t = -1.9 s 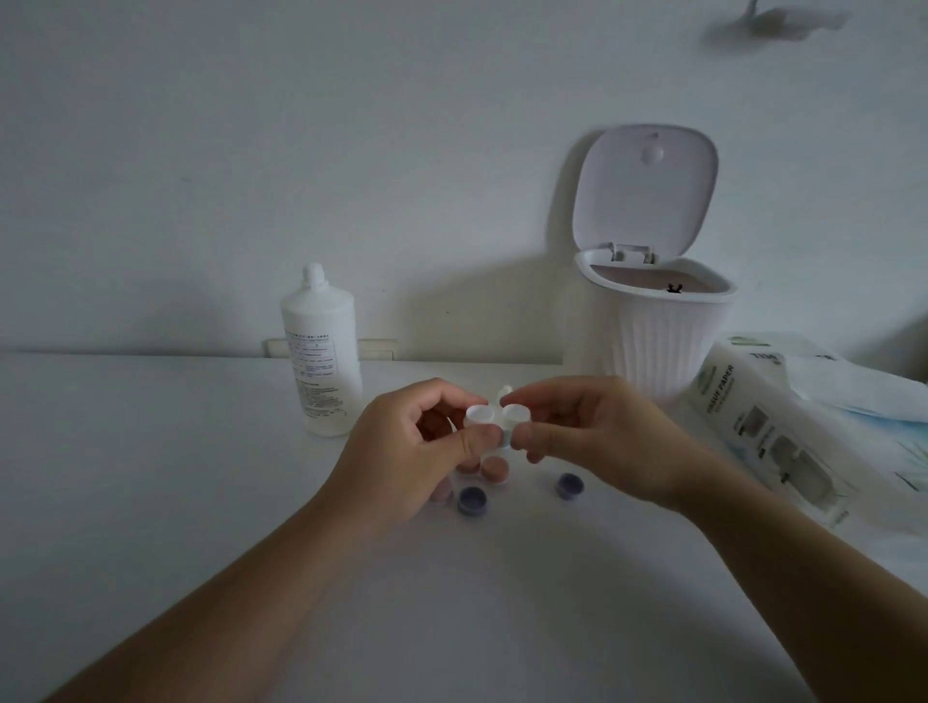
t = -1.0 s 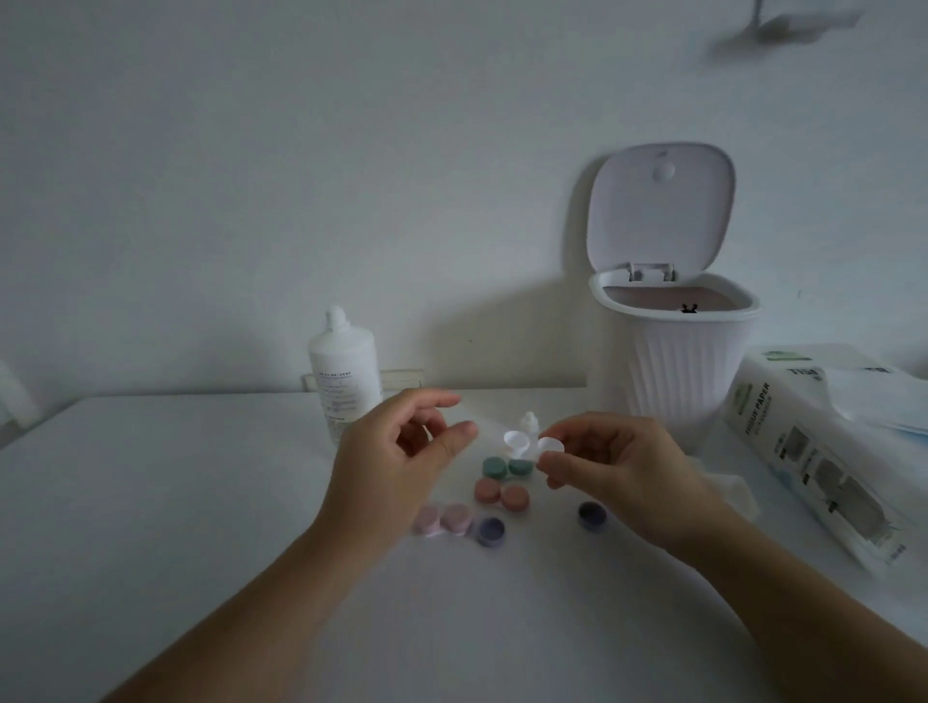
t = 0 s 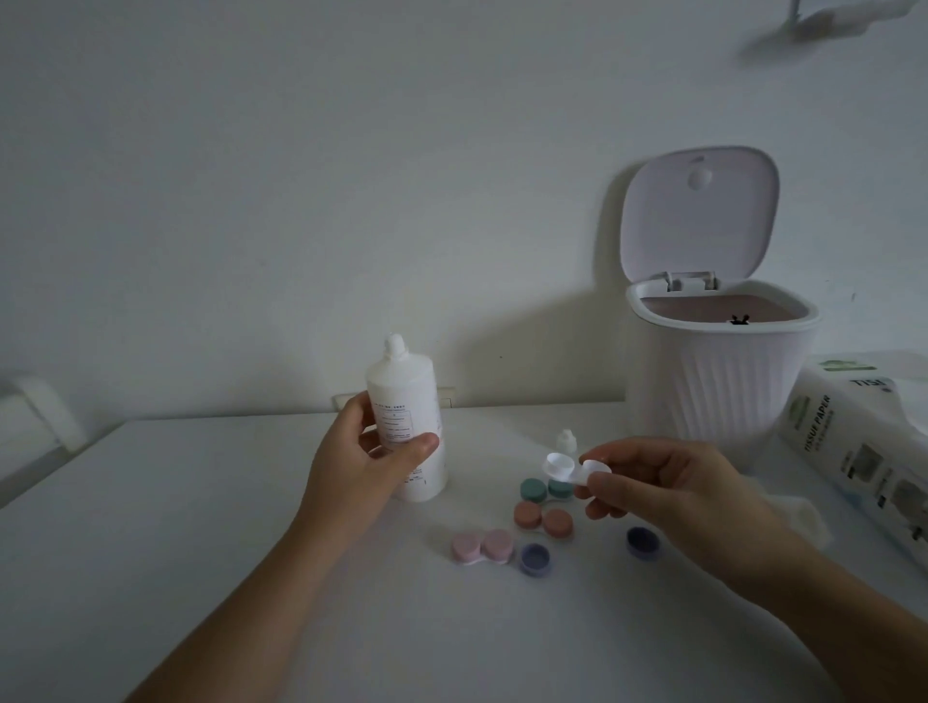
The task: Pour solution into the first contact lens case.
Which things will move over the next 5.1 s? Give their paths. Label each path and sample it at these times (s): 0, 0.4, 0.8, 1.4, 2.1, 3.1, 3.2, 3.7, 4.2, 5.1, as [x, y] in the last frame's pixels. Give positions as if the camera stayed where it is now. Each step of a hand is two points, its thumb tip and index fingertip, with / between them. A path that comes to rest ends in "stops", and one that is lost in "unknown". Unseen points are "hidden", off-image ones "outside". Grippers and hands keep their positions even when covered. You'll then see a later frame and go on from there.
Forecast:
white contact lens case: [577, 471] [572, 483] [567, 497] [566, 499] [563, 503] [560, 507] [560, 506] [560, 505] [560, 502] [564, 493]
white solution bottle: [407, 423] [437, 422] [445, 448] [452, 452] [450, 447] [450, 443] stops
left hand: [433, 441]/[404, 400] [452, 470]/[433, 387] [445, 486]/[452, 411] [443, 478]/[463, 414] [435, 466]/[460, 409] [421, 465]/[458, 408] [422, 465]/[458, 410] [419, 466]/[459, 409] [421, 469]/[458, 404] [437, 464]/[458, 400]
right hand: [594, 477]/[575, 461] [593, 489]/[573, 480] [579, 512]/[572, 492] [576, 515]/[574, 499] [573, 517]/[571, 506] [573, 520]/[573, 518] [573, 520]/[570, 515] [572, 517]/[569, 513] [572, 514]/[572, 515] [577, 505]/[572, 498]

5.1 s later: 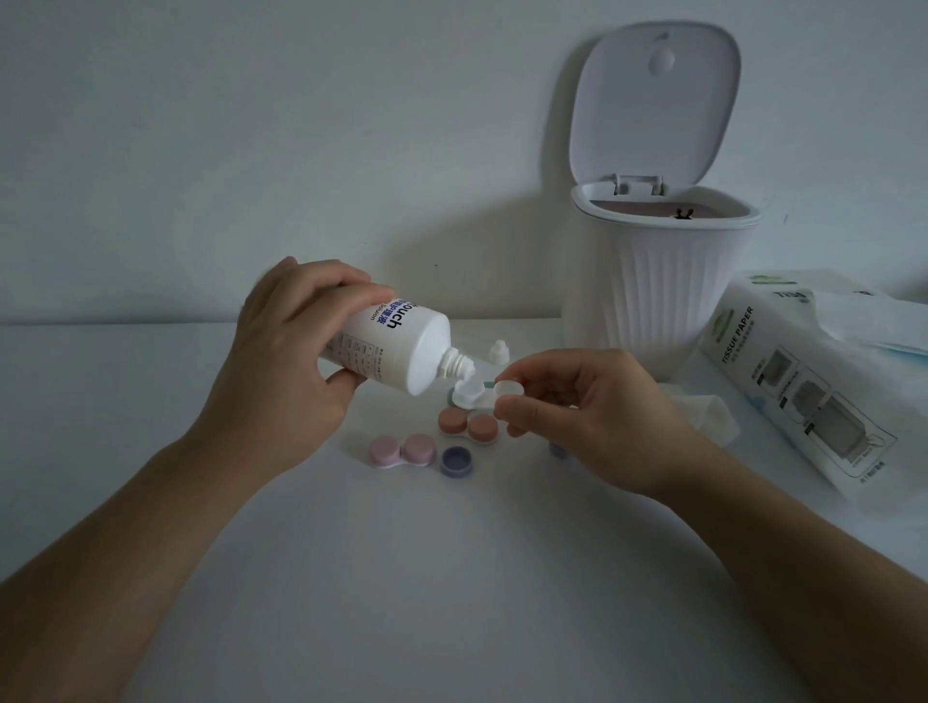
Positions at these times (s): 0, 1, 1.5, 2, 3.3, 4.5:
white contact lens case: [489, 393] [486, 456] [490, 494] [488, 491] [475, 450] [501, 384]
white solution bottle: [368, 336] [354, 323] [356, 324] [359, 324] [363, 326] [379, 343]
left hand: [356, 369]/[378, 295] [375, 366]/[341, 286] [381, 360]/[340, 287] [380, 362]/[342, 285] [380, 368]/[344, 286] [377, 381]/[375, 299]
right hand: [502, 404]/[497, 397] [509, 465]/[476, 427] [500, 493]/[483, 474] [505, 486]/[519, 473] [488, 470]/[480, 441] [512, 395]/[506, 382]

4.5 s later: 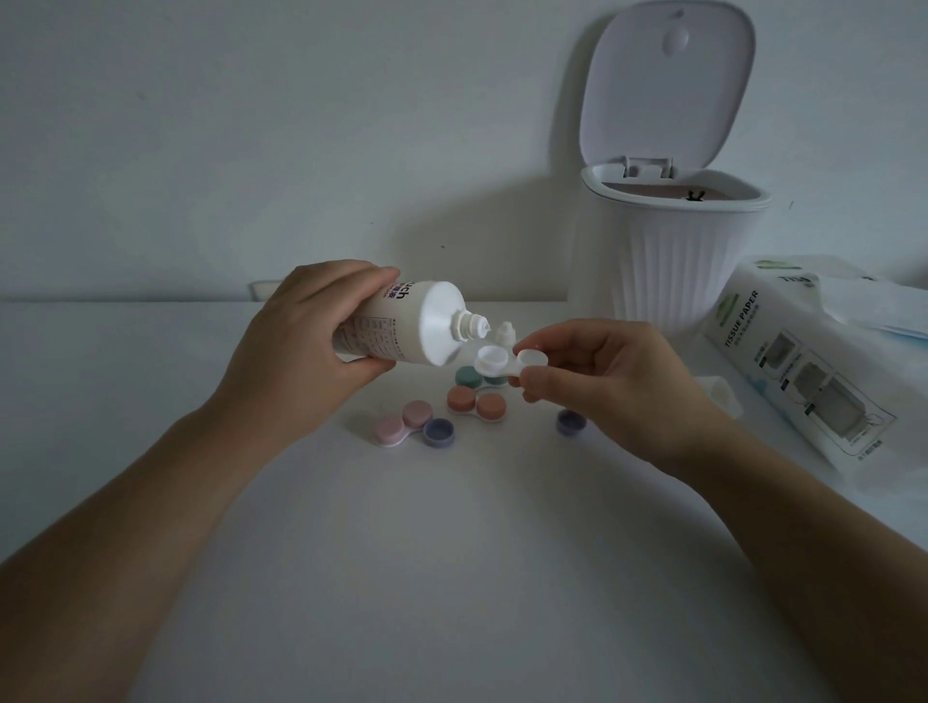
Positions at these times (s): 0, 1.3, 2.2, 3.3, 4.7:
white contact lens case: [512, 362] [499, 376] [497, 377] [498, 371] [500, 366]
white solution bottle: [390, 322] [380, 320] [381, 315] [376, 313] [342, 291]
left hand: [388, 360]/[386, 278] [365, 344]/[389, 283] [354, 339]/[388, 280] [359, 344]/[380, 276] [374, 317]/[331, 263]
right hand: [523, 372]/[517, 360] [510, 385]/[504, 371] [509, 391]/[500, 383] [512, 381]/[505, 374] [518, 369]/[506, 358]

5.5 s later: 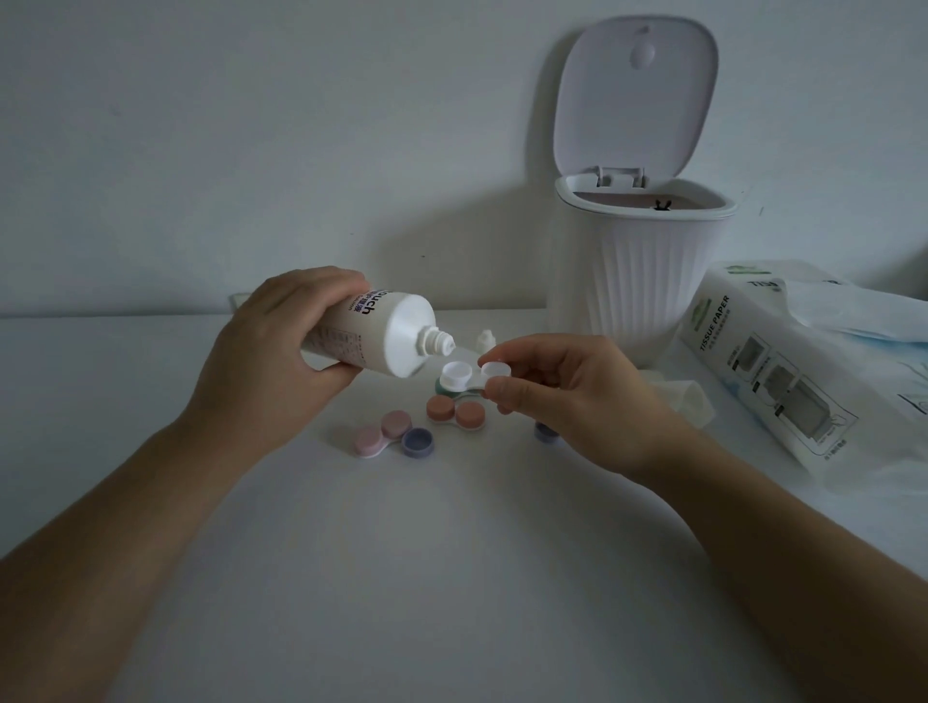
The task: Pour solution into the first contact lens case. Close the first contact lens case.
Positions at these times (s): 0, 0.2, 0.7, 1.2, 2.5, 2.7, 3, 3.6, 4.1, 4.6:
white solution bottle: [357, 329] [356, 329] [357, 329] [355, 328] [330, 311] [329, 311] [327, 300] stops
left hand: [355, 364]/[360, 285] [349, 359]/[359, 289] [344, 351]/[361, 293] [341, 346]/[366, 294] [353, 335]/[323, 284] [353, 332]/[330, 291] [338, 317]/[275, 236] [476, 397]/[473, 362] [454, 404]/[457, 385] [448, 396]/[450, 381]
right hand: [492, 382]/[484, 371] [491, 383]/[482, 371] [488, 388]/[479, 379] [488, 393]/[478, 391] [492, 382]/[476, 368] [492, 382]/[476, 366] [491, 378]/[477, 365] [491, 380]/[478, 365] [497, 394]/[489, 346] [511, 441]/[542, 401]

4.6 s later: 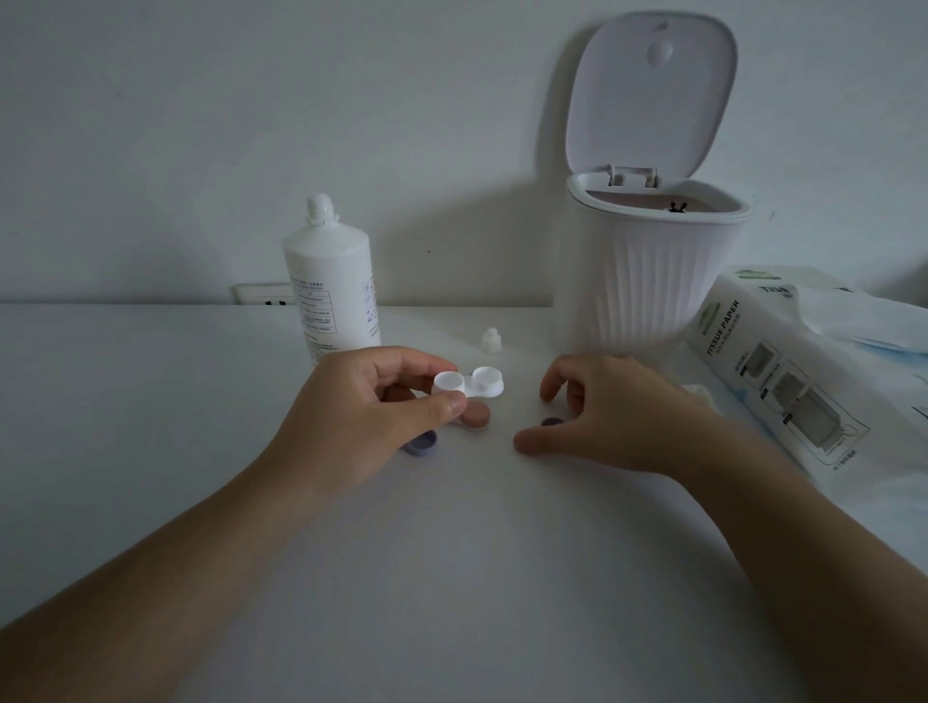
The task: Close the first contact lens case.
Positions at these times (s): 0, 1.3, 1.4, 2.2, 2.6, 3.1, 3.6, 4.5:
purple lens case cap: [552, 426] [514, 367] [511, 368] [500, 390] stops
left hand: [454, 396]/[457, 380] [465, 412]/[475, 387] [466, 408]/[475, 383] [482, 411]/[481, 383] [483, 410]/[479, 382] [474, 408]/[478, 384] [471, 405]/[472, 381] [484, 414]/[477, 384]
right hand: [517, 442]/[548, 402] [517, 368]/[531, 356] [518, 374]/[516, 354] [496, 411]/[491, 383] [496, 411]/[489, 381] [495, 404]/[484, 374] [493, 405]/[476, 358] [504, 415]/[481, 376]

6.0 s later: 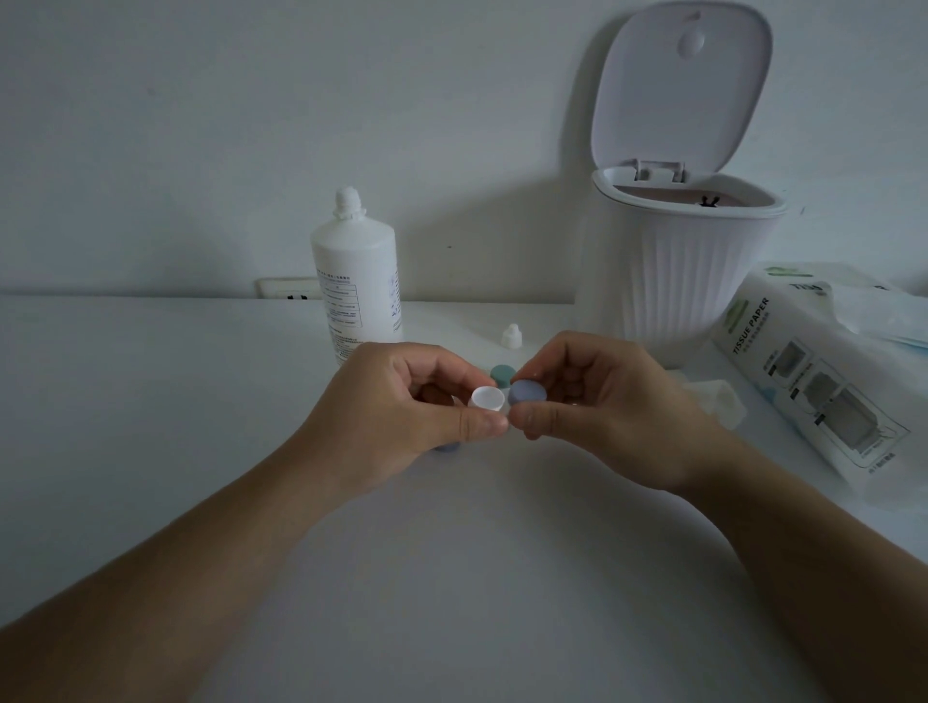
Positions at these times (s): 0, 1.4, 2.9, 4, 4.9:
purple lens case cap: [447, 445] [441, 367] [488, 406] [493, 393] [492, 390]
left hand: [506, 423]/[497, 396] [446, 377]/[473, 368] [496, 424]/[503, 399] [498, 413]/[505, 361] [498, 409]/[497, 343]

